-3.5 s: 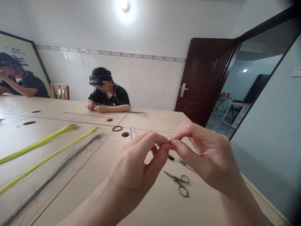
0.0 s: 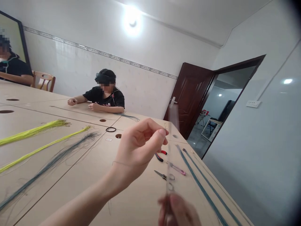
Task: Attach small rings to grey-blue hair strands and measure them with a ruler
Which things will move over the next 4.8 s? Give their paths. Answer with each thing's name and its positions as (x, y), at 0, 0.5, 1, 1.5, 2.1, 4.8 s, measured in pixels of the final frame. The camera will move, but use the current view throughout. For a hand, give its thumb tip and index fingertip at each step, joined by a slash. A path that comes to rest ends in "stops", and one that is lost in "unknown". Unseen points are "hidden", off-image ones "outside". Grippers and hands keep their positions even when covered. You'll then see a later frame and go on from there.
clear plastic ruler: hidden (209, 142) (206, 139) (206, 141) (207, 140) (148, 149)
small metal ring: (167, 131) (161, 125) (172, 137) (173, 137) (173, 137) hidden
single grey-blue strand: (129, 166) (125, 161) (136, 163) hidden hidden hidden
left hand: (162, 132)/(165, 143) (160, 129)/(162, 138) (168, 139)/(170, 148) (170, 142)/(173, 148) (171, 141)/(176, 146) (161, 137)/(167, 142)

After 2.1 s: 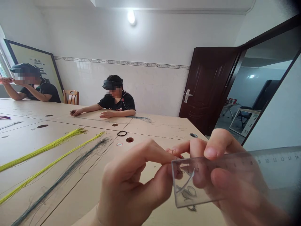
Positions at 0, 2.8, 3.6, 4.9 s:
small metal ring: (173, 154) hidden (176, 155) (180, 159)
single grey-blue strand: hidden hidden (117, 190) (97, 210)
left hand: (171, 160)/(176, 173) (160, 149)/(168, 158) (172, 151)/(175, 167) (167, 156)/(174, 170)

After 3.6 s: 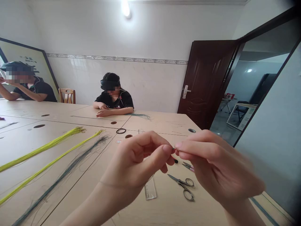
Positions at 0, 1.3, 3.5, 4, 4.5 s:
small metal ring: (174, 149) (178, 153) (182, 163) stops
single grey-blue strand: (115, 186) (96, 205) stops
left hand: (170, 145)/(173, 161) (165, 150)/(172, 164) (174, 160)/(176, 173) (173, 159)/(175, 173) (170, 161)/(172, 175)
right hand: (181, 153)/(176, 153) (180, 156)/(177, 157) (187, 168)/(178, 164) (188, 167)/(178, 163) unknown

